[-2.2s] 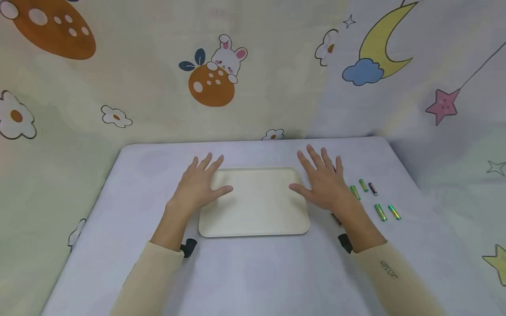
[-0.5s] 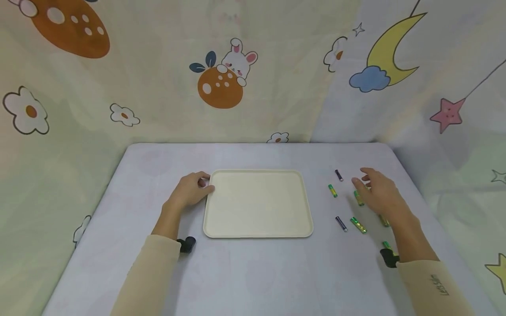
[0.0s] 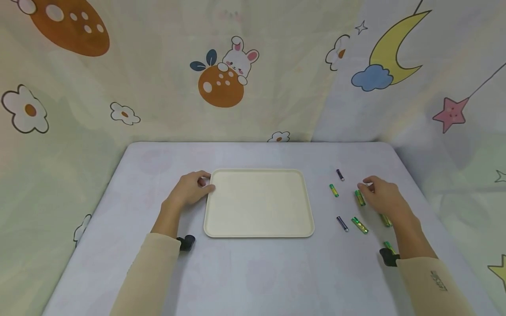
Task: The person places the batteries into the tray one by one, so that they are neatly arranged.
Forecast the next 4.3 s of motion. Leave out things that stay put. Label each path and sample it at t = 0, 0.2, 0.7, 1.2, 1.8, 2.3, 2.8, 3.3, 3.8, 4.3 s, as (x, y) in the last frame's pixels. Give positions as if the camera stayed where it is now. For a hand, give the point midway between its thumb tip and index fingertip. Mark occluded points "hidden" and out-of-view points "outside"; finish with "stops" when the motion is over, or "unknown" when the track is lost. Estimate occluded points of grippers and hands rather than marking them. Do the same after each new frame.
green and yellow battery: (360, 198) (360, 198) (359, 197) (359, 195) (359, 195) (360, 195) (349, 188) (292, 183) (250, 197) (220, 215)
right hand: (366, 184) (367, 191) (365, 197) (365, 200) (364, 197) (364, 195) (349, 187) (294, 183) (251, 198) (219, 217)

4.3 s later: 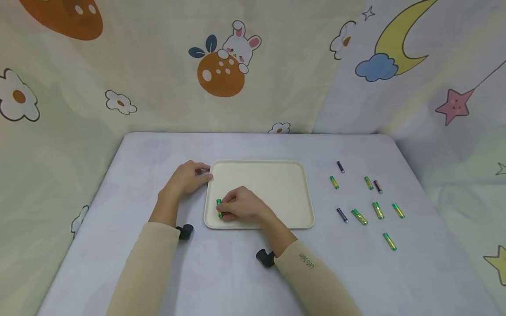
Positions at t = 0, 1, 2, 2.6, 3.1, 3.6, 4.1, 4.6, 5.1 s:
green and yellow battery: (220, 208) (209, 209) stops
right hand: (220, 210) (211, 210) (267, 196) (313, 191) (344, 187) (361, 199) (363, 210) (361, 218) (356, 211)

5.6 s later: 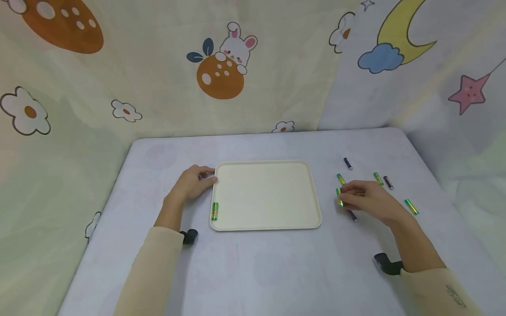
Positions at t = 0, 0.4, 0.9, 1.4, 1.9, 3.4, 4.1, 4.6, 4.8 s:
green and yellow battery: (340, 197) (316, 189) (285, 187) (249, 197) (228, 209) stops
right hand: (342, 196) (318, 189) (287, 187) (250, 197) (228, 208) (262, 199) (318, 186) (359, 189) (376, 191)

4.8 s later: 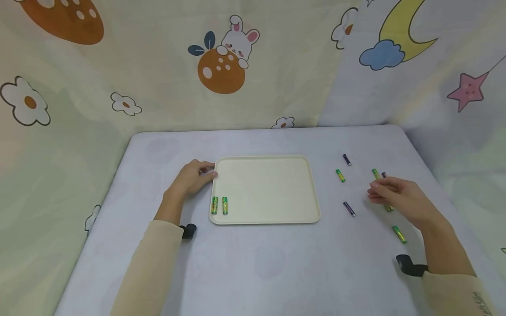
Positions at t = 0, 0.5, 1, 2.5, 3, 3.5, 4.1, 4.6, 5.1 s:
green and yellow battery: (388, 206) (388, 206) (385, 203) (344, 190) (301, 191) (284, 191) (250, 195) (231, 203) (230, 205)
right hand: (375, 188) (393, 189) (394, 198) (347, 190) (304, 191) (286, 189) (250, 194) (232, 203) (239, 202)

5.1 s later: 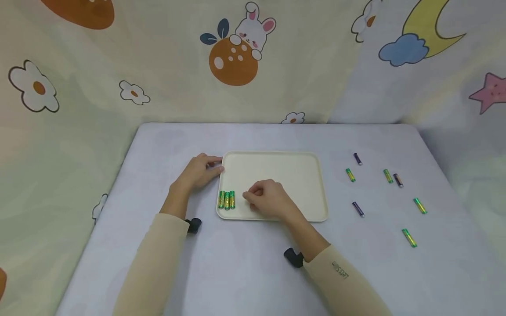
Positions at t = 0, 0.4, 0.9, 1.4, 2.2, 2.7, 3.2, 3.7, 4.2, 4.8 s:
green and yellow battery: (409, 238) (409, 238) (409, 238) (409, 238) (409, 238) (412, 237) (394, 218) (357, 196) (305, 191) (256, 195)
right hand: (248, 198) (290, 190) (366, 195) (419, 209) (427, 226) (418, 238) (396, 220) (361, 198) (309, 192) (259, 197)

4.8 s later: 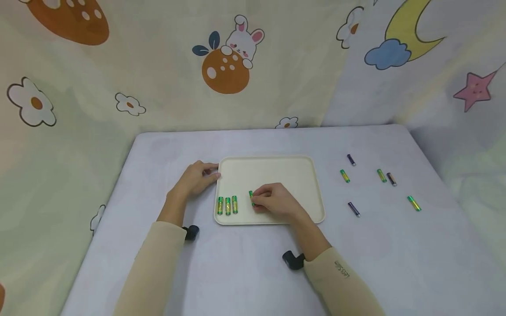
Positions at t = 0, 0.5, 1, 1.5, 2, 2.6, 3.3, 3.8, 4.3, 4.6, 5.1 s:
green and yellow battery: (252, 198) (242, 201) (236, 204) stops
green and yellow battery: (345, 176) (345, 176) (345, 176) (345, 176) (345, 176) (345, 176) (345, 176) (344, 175) (345, 175) (339, 173) (323, 177)
right hand: (254, 201) (244, 203) (242, 205) (281, 190) (318, 179) (346, 173) (354, 170) (350, 173) (349, 175) (341, 172) (324, 175)

